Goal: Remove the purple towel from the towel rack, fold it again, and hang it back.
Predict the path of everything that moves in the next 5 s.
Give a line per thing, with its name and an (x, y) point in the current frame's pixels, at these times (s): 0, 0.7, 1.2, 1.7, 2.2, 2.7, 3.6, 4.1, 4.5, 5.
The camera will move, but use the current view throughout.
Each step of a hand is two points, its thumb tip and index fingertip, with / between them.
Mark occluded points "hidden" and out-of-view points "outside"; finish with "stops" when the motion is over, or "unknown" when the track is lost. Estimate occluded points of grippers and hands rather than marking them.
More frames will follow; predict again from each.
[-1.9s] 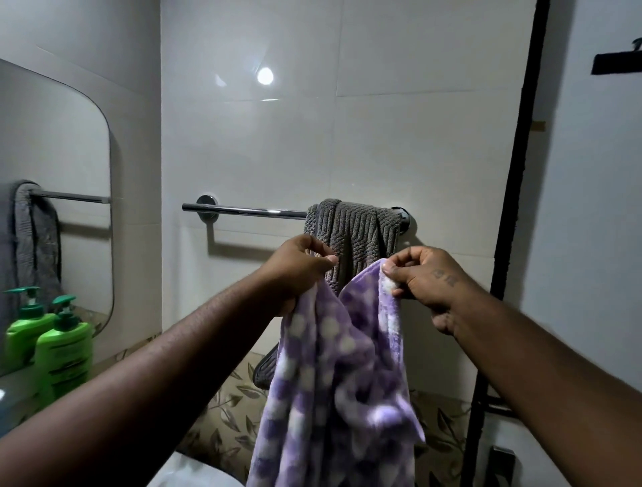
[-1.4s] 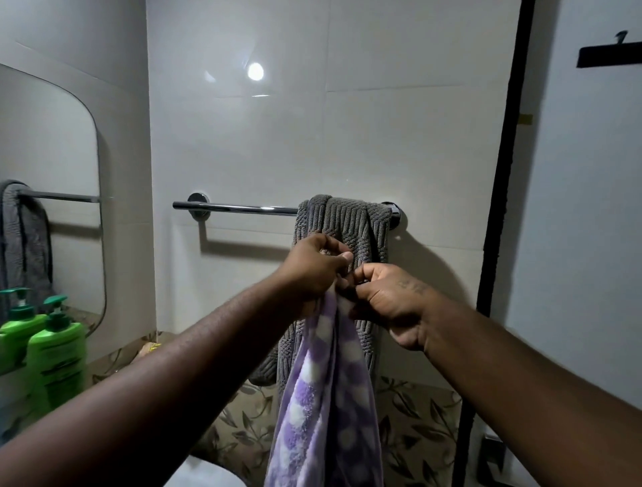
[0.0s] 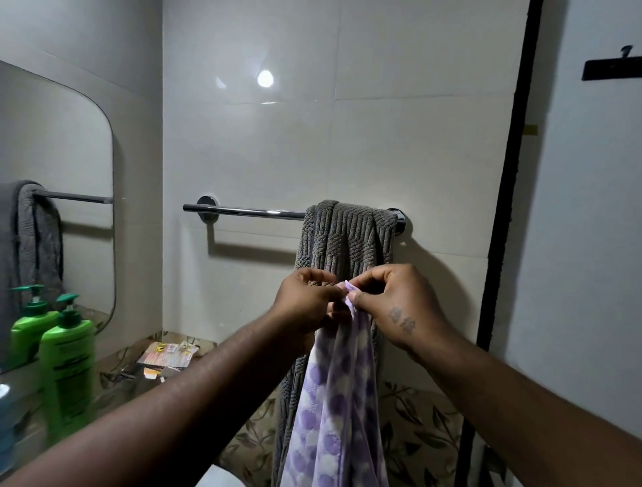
purple polka-dot towel: (336, 397) (345, 401) (358, 394) (374, 387) (374, 382) (366, 378) (364, 379) (362, 384) (361, 392) (367, 386)
left hand: (345, 293)/(336, 283) (359, 295)/(355, 294) (372, 286)/(360, 288) (366, 287)/(358, 289) (355, 309)/(361, 292) (364, 277)/(371, 287) (359, 309)/(338, 318) (353, 319)/(339, 328) (354, 308)/(336, 315) (364, 301)/(320, 330)
right hand: (348, 291)/(347, 287) (359, 294)/(355, 293) (372, 280)/(364, 287) (359, 269)/(372, 278) (364, 247)/(372, 261) (366, 245)/(369, 258) (398, 235)/(406, 257) (382, 243)/(420, 260) (353, 307)/(346, 304) (385, 262)/(375, 270)

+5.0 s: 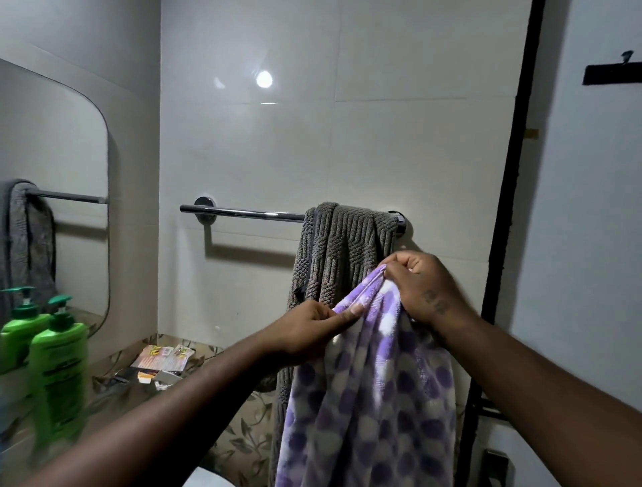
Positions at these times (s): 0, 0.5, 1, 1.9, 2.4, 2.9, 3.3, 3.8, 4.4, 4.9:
purple polka-dot towel: (369, 394) (365, 388) (366, 388) (391, 388) (360, 376) (361, 391) (369, 391) (366, 387) (368, 386) (377, 386)
left hand: (366, 306)/(320, 336) (352, 327)/(328, 321) (345, 304)/(346, 294) (374, 352)/(333, 356) (344, 289)/(312, 300) (361, 296)/(329, 308) (352, 295)/(342, 317) (346, 300)/(336, 297) (350, 305)/(359, 294) (344, 321)/(362, 311)
right hand: (388, 266)/(377, 274) (378, 265)/(373, 274) (381, 263)/(375, 271) (393, 265)/(391, 278) (403, 268)/(380, 268) (347, 300)/(356, 305) (355, 300)/(367, 300) (366, 288)/(374, 288) (368, 281)/(375, 282) (374, 287)/(379, 287)

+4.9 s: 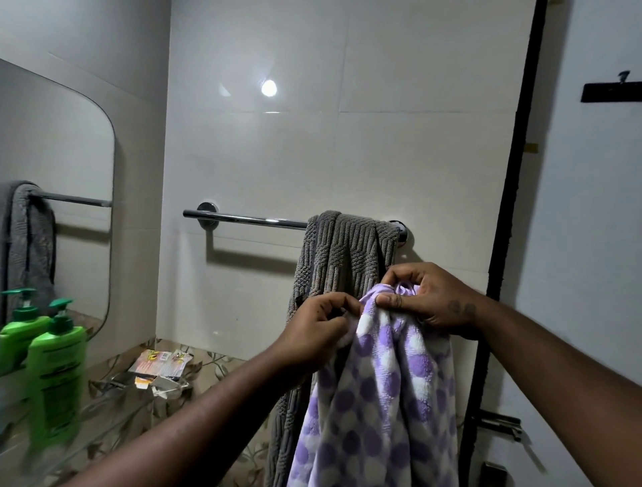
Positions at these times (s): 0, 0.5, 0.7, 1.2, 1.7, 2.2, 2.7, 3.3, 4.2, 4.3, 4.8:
purple polka-dot towel: (377, 397) (370, 396) (368, 399) (380, 391) (355, 395) (371, 397) (371, 390) (366, 389) (362, 393) (358, 394) (348, 397)
left hand: (345, 330)/(363, 320) (368, 314)/(366, 315) (366, 321)/(366, 324) (358, 347)/(347, 361) (348, 310)/(331, 314) (371, 307)/(341, 338) (342, 349)/(311, 360) (314, 333)/(309, 316) (258, 324)/(264, 319) (246, 321)/(257, 316) (228, 316)/(231, 314)
right hand: (376, 297)/(381, 296) (368, 304)/(375, 301) (372, 311)/(376, 307) (394, 293)/(401, 292) (364, 297)/(378, 284) (367, 317)/(381, 315) (393, 300)/(410, 300) (394, 298)/(417, 301) (415, 303)/(434, 308) (411, 306)/(433, 310) (388, 306)/(406, 312)

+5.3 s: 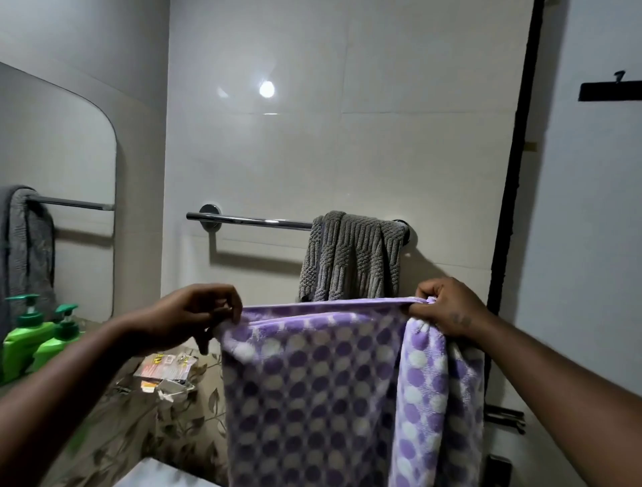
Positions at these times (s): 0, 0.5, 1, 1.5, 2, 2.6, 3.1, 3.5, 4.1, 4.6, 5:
purple polka-dot towel: (353, 397) (324, 399) (352, 406) (366, 402) (370, 399) (362, 417) (371, 390) (386, 382) (388, 365) (383, 367) (355, 351)
left hand: (236, 313)/(238, 321) (215, 321)/(194, 332) (373, 314)/(368, 294) (377, 306)/(367, 317) (368, 311)/(369, 305) (360, 313)/(366, 302) (381, 298)/(381, 285) (397, 294)/(388, 275) (318, 335)/(313, 309) (295, 314)/(300, 323) (251, 256)/(254, 267)
right hand: (409, 310)/(423, 313) (385, 310)/(399, 307) (361, 265)/(371, 271) (384, 293)/(384, 286) (389, 286)/(394, 278) (366, 314)/(364, 294) (395, 301)/(396, 288) (404, 269)/(409, 257) (452, 235)/(460, 226) (459, 248)/(466, 239) (467, 233)/(479, 223)

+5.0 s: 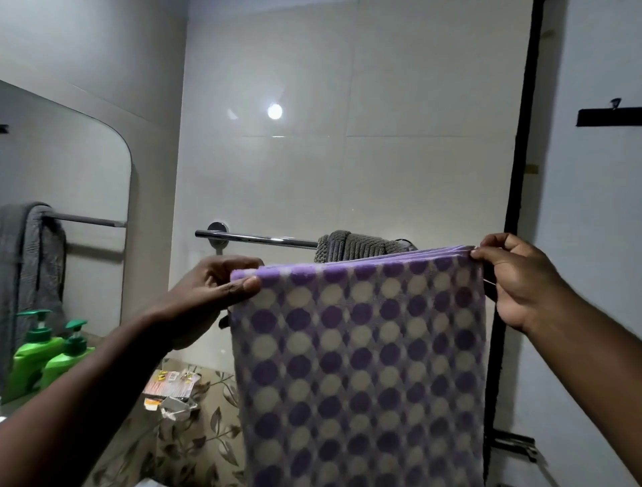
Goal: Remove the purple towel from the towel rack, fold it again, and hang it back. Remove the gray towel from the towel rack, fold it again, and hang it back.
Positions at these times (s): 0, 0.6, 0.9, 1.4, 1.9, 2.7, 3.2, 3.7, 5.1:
purple polka-dot towel: (361, 374) (350, 383) (380, 385) (407, 386) (343, 356) (244, 291) (229, 302) (238, 304) (241, 325)
left hand: (261, 278)/(262, 288) (279, 258)/(295, 271) (370, 260)/(373, 287) (407, 273)/(401, 225) (399, 265)/(362, 240) (264, 237)/(261, 227) (255, 227)/(269, 239) (235, 239)/(211, 233) (264, 300)/(262, 280)
right hand: (471, 255)/(484, 246) (450, 285)/(439, 277) (403, 261)/(391, 255) (419, 285)/(415, 262) (360, 328)/(412, 279) (280, 211)/(280, 206) (227, 209)/(240, 220) (231, 223)/(238, 257) (328, 299)/(329, 279)

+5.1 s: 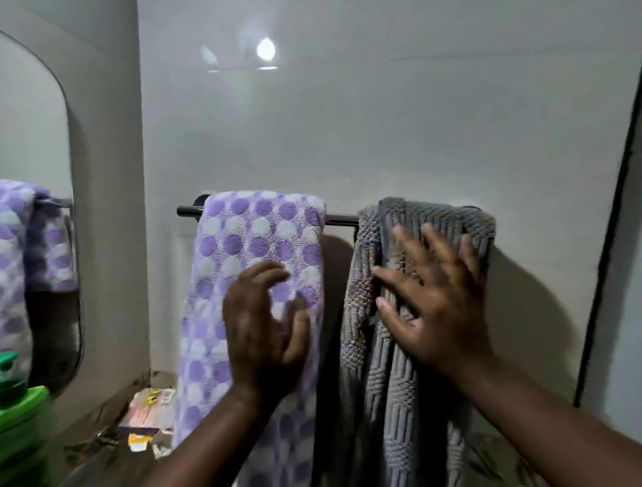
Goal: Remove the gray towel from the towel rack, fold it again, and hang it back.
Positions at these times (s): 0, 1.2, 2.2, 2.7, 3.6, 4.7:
gray ribbed towel: (406, 346) (490, 392) outside (529, 440) (485, 402) (481, 429)
left hand: (293, 306)/(288, 277) (497, 277)/(499, 240) outside (398, 297)/(432, 297) (305, 255)/(325, 241) (563, 352)/(510, 313)
right hand: (382, 296)/(380, 268) outside/(615, 353) outside outside outside (593, 255)/(615, 284)

